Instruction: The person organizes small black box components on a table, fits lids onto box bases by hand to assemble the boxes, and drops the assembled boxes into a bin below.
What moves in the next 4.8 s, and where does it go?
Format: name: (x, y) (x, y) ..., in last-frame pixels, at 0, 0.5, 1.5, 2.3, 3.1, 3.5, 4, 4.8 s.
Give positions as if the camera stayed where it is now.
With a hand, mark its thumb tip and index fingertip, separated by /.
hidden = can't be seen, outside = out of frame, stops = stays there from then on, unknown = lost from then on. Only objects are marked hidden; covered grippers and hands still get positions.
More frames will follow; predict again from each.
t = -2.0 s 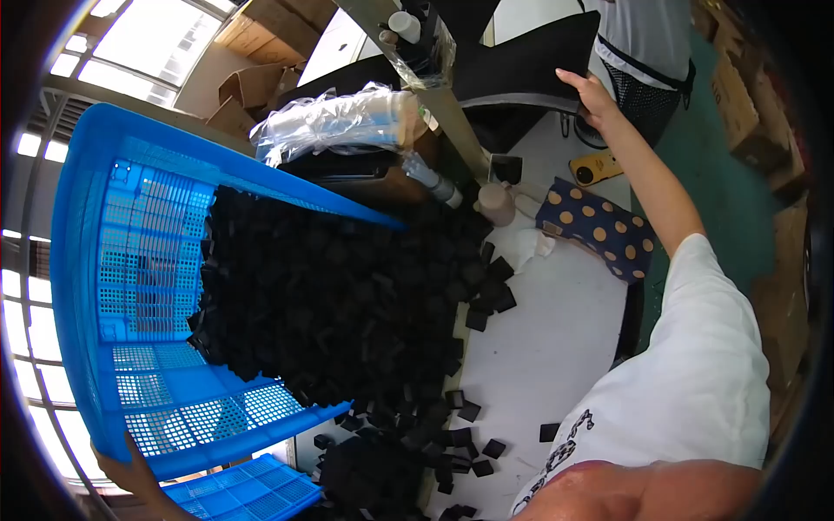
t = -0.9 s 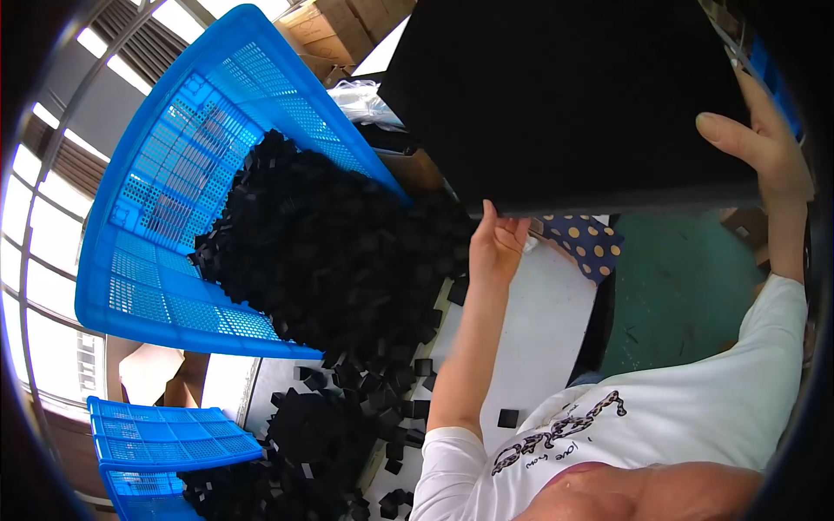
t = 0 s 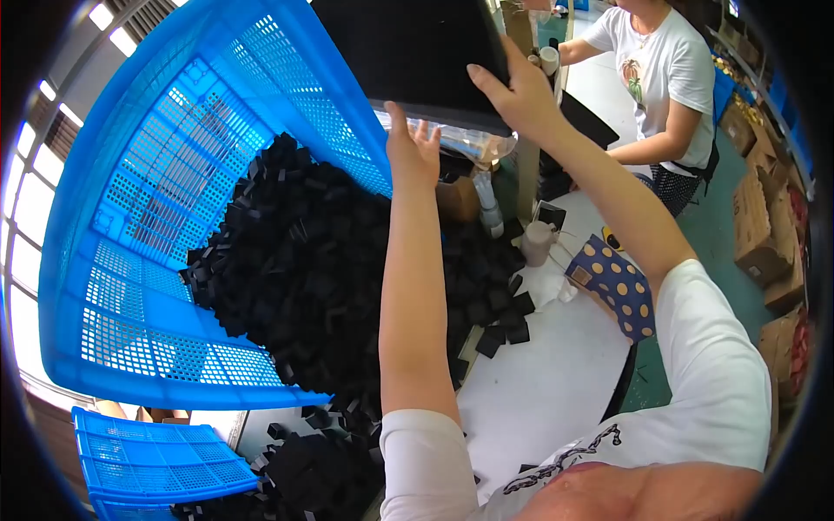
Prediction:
stack of large black foam sheets: (417, 55) (408, 105) (212, 428) hidden hidden hidden hidden hidden
left hand: (496, 413)/(463, 394) (495, 415)/(462, 396) (465, 474)/(442, 462) (278, 486)/(301, 472) (329, 505)/(327, 490) (349, 502)/(357, 484) (354, 507)/(335, 502) (379, 493)/(376, 485)
right hand: (505, 136)/(504, 130) (481, 145)/(483, 137) (352, 359)/(322, 336) (272, 478)/(256, 461) (333, 513)/(313, 485) (343, 489)/(352, 484) (350, 496)/(358, 472) (362, 480)/(370, 462)

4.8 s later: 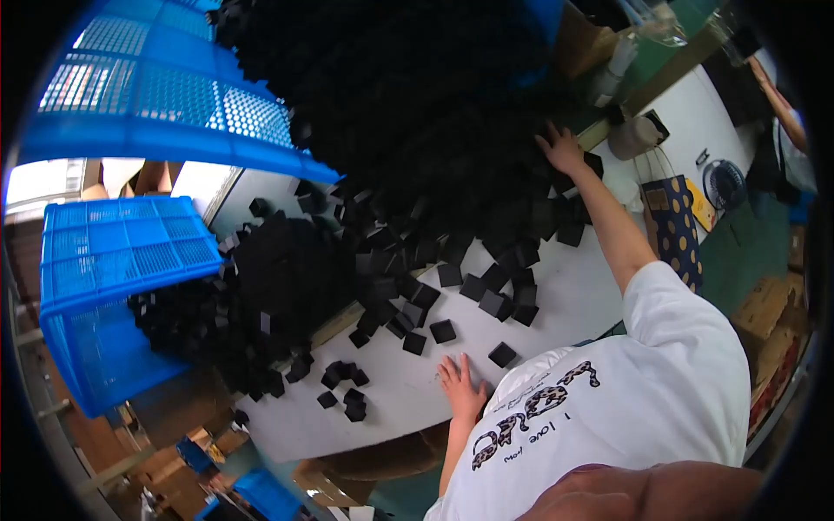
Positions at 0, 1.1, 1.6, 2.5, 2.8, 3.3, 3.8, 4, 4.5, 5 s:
bunch of black foam strips: hidden hidden (446, 161) (489, 215) (503, 200) (494, 214) (480, 264) (466, 258) (409, 257) (384, 261)
left hand: (468, 237)/(457, 234) (453, 193)/(456, 191) (455, 176)/(424, 179) (488, 203)/(463, 186) (469, 192)/(454, 181) (388, 201)/(405, 209) (454, 203)/(441, 207) (446, 244)/(400, 227) (439, 285)/(398, 274) (378, 235)/(345, 236)
right hand: (466, 194)/(475, 188) (484, 213)/(475, 190) (495, 175)/(495, 150) (466, 170)/(467, 170) (471, 211)/(471, 198) (463, 235)/(457, 217) (459, 170)/(467, 166) (478, 166)/(484, 136) (395, 263)/(371, 223) (392, 245)/(370, 231)

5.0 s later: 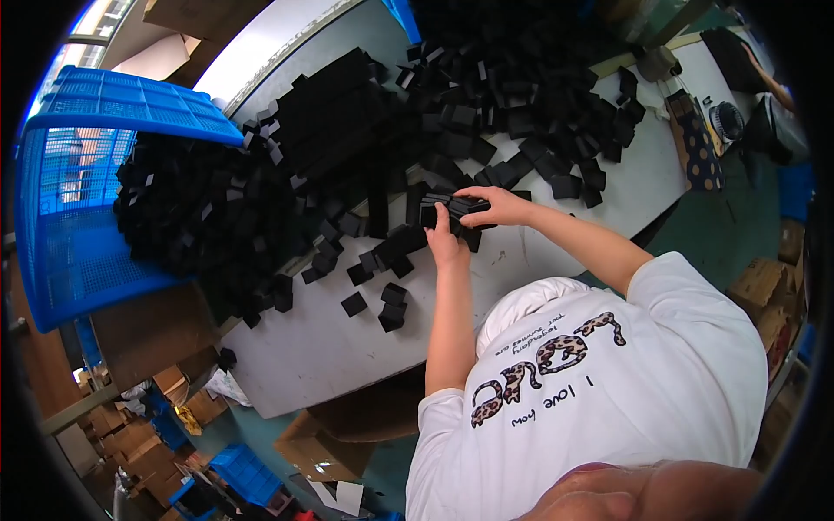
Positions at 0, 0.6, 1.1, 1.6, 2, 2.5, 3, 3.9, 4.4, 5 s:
bunch of black foam strips: (452, 211) (397, 162) hidden hidden hidden hidden hidden hidden hidden hidden
left hand: (461, 180)/(418, 171) (438, 212)/(428, 197) (216, 216)/(206, 225) unknown
right hand: (462, 198)/(446, 176) (489, 197)/(478, 168) (223, 104)/(222, 91) unknown

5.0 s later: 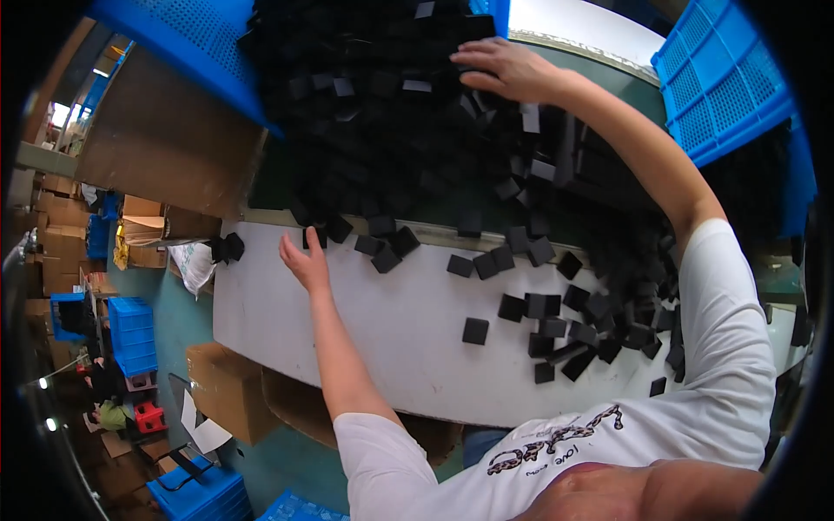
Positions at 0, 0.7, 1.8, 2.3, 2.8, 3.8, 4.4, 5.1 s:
small black box base: hidden hidden hidden hidden hidden hidden (339, 353) (605, 141)
left hand: (347, 361)/(311, 370) (346, 403)/(323, 406) (454, 350)/(438, 324) (517, 327)/(509, 302) (528, 337)/(511, 304) (445, 346)/(424, 322) (456, 338)/(432, 309) (505, 343)/(465, 300)
right hand: (493, 78)/(483, 49) (454, 268)/(447, 233) (499, 331)/(479, 314) (538, 305)/(531, 281) (543, 348)/(530, 334) (455, 370)/(444, 344) (485, 242)/(486, 209) (495, 348)/(476, 323)

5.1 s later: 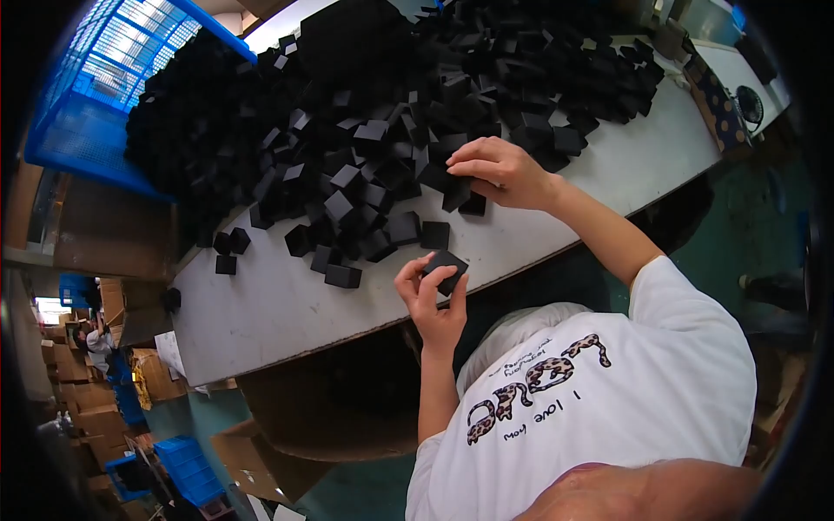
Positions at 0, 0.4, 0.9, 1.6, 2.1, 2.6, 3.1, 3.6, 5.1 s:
small black box base: (444, 271) (494, 231) (452, 365) outside (465, 475) (469, 457) (443, 449) (457, 501) hidden
black square box insert: (456, 194) (516, 148) (471, 322) outside hidden hidden hidden hidden hidden
small black box lid: hidden hidden hidden hidden hidden (468, 407) (435, 398) (450, 498) hidden
small black box base: hidden hidden hidden hidden (369, 507) (369, 507) (369, 507) (369, 507) outside
black square box insert: hidden hidden hidden hidden hidden (475, 426) (475, 426) (475, 426) (388, 506)
left hand: (464, 430)/(413, 418) (429, 466)/(415, 442) (417, 462)/(394, 450) (382, 478)/(348, 461) (445, 447)/(411, 441) (441, 447)/(407, 439) (447, 433)/(405, 430) (435, 441)/(382, 440) (373, 502)/(344, 510)
right hand: (458, 436)/(431, 428) (487, 376)/(469, 365) (483, 370)/(471, 353) (454, 405)/(441, 393) (443, 427)/(427, 419) (444, 448)/(425, 443) (421, 393)/(421, 395) (411, 444)/(402, 435) (435, 451)/(419, 444)

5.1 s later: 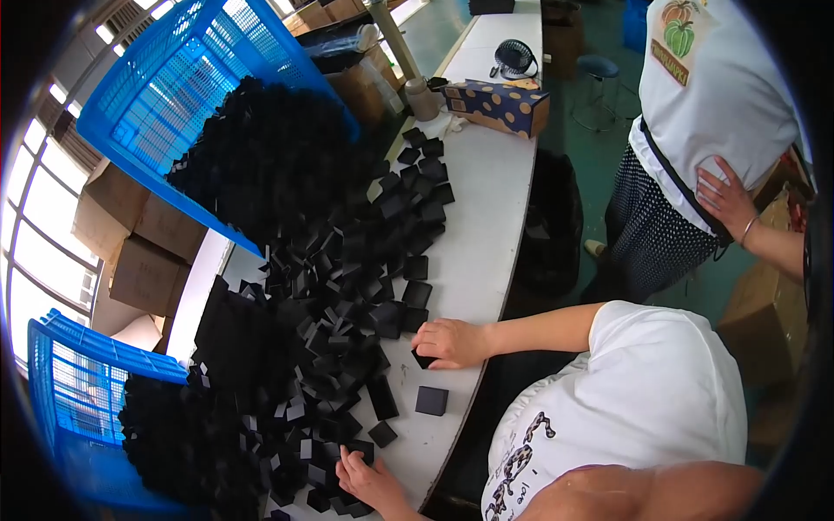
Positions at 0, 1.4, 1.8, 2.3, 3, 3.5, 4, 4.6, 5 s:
small black box base: (360, 452) (591, 201) (641, 167) (600, 183) (446, 336) hidden hidden hidden hidden
black square box insert: (426, 354) (560, 214) hidden hidden hidden hidden hidden hidden hidden
small black box lid: hidden (600, 152) (647, 137) (579, 199) (448, 332) hidden hidden hidden hidden
flat black square box piece: (382, 434) (382, 434) (382, 434) (382, 434) (382, 434) (425, 333) (394, 456) (439, 413) (449, 397)
small black box base: hidden (367, 366) (367, 366) (367, 366) (367, 366) (367, 366) (350, 518) (442, 437) (449, 406)
left hand: (407, 344)/(371, 341) (534, 303)/(527, 276) (545, 301)/(509, 264) (527, 303)/(493, 262) (392, 408)/(361, 404) (341, 334)/(335, 343) (157, 428)/(153, 435) (453, 357)/(403, 331) (469, 329)/(444, 304)
right hand: (513, 307)/(503, 289) (555, 207)/(559, 192) (538, 259)/(527, 255) (514, 287)/(506, 274) (484, 269)/(477, 252) (448, 304)/(435, 296) (454, 342)/(433, 330) (457, 345)/(438, 329) (473, 323)/(454, 304)

